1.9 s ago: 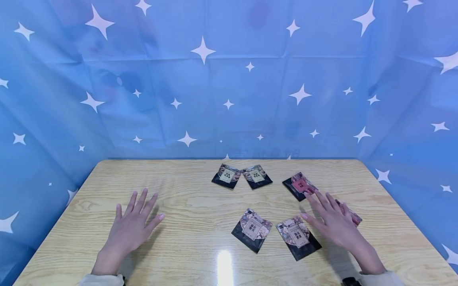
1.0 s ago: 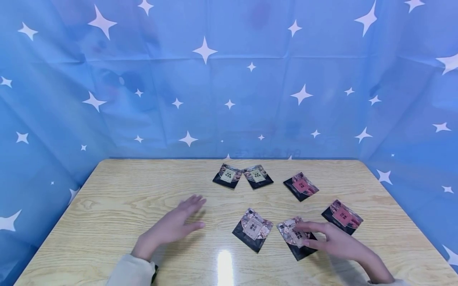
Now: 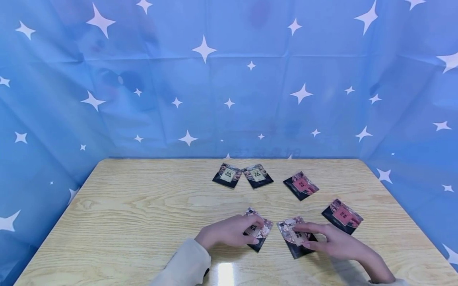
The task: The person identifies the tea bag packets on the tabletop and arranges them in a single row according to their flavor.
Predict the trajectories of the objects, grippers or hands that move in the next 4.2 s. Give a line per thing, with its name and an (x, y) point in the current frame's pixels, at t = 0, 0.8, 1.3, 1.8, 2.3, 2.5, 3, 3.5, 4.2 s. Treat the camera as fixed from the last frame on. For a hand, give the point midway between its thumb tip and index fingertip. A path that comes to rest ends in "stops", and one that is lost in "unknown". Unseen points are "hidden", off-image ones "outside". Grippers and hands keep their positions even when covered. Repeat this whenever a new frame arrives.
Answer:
pale pink label tea packet: (253, 230) (218, 218) (176, 214) (149, 214) (144, 214) stops
pale pink label tea packet: (298, 237) (298, 237) (298, 237) (298, 237) (298, 237) (298, 237) (297, 237) (296, 236) (272, 219)
left hand: (268, 233) (230, 219) (187, 213) (159, 212) (152, 210) stops

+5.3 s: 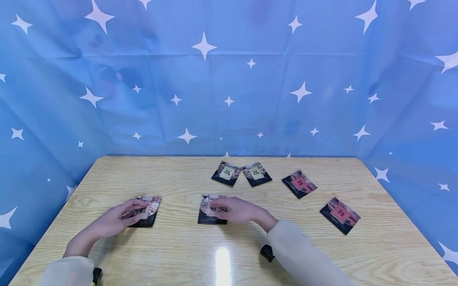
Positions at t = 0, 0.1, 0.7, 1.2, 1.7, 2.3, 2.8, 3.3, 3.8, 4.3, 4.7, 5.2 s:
pale pink label tea packet: (213, 209) (208, 210) (187, 211) (178, 212) stops
green label tea packet: (226, 173) (226, 173) (226, 173) (226, 173) (226, 173) (226, 173) (226, 174) (228, 183) (228, 187) (228, 188) (229, 194) (220, 207)
right hand: (218, 209) (213, 210) (190, 211) (181, 214) (189, 204) (224, 176) (232, 183) (237, 194) (240, 192) (232, 185) (233, 193) (224, 206)

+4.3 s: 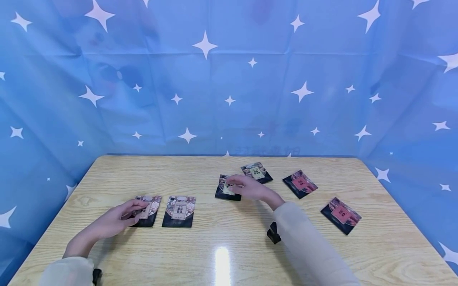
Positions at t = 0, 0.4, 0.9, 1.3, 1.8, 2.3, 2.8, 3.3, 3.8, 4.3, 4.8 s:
green label tea packet: (229, 188) (230, 194) (221, 207) (214, 212) stops
right hand: (232, 185) (233, 193) (225, 206) (218, 212) (218, 211) (233, 195) (255, 181) (265, 175) (266, 176) (264, 178) (265, 182)

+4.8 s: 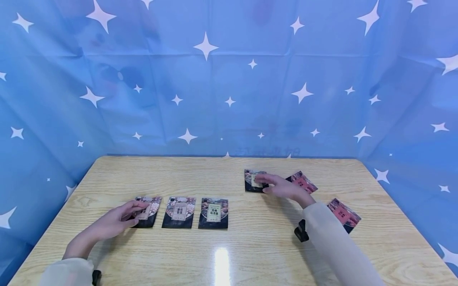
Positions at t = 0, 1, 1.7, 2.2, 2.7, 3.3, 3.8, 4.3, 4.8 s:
green label tea packet: (256, 180) (251, 206) (248, 214) stops
right hand: (265, 183) (259, 212) (255, 222) (254, 223) (256, 220) (282, 197) (303, 183) (306, 180) (303, 184)

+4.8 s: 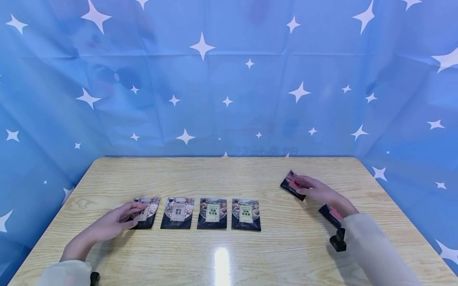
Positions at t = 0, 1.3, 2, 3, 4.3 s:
red label tea packet: (295, 185) (286, 207) (281, 216) stops
right hand: (302, 183) (292, 205) (287, 214) (288, 212) unknown

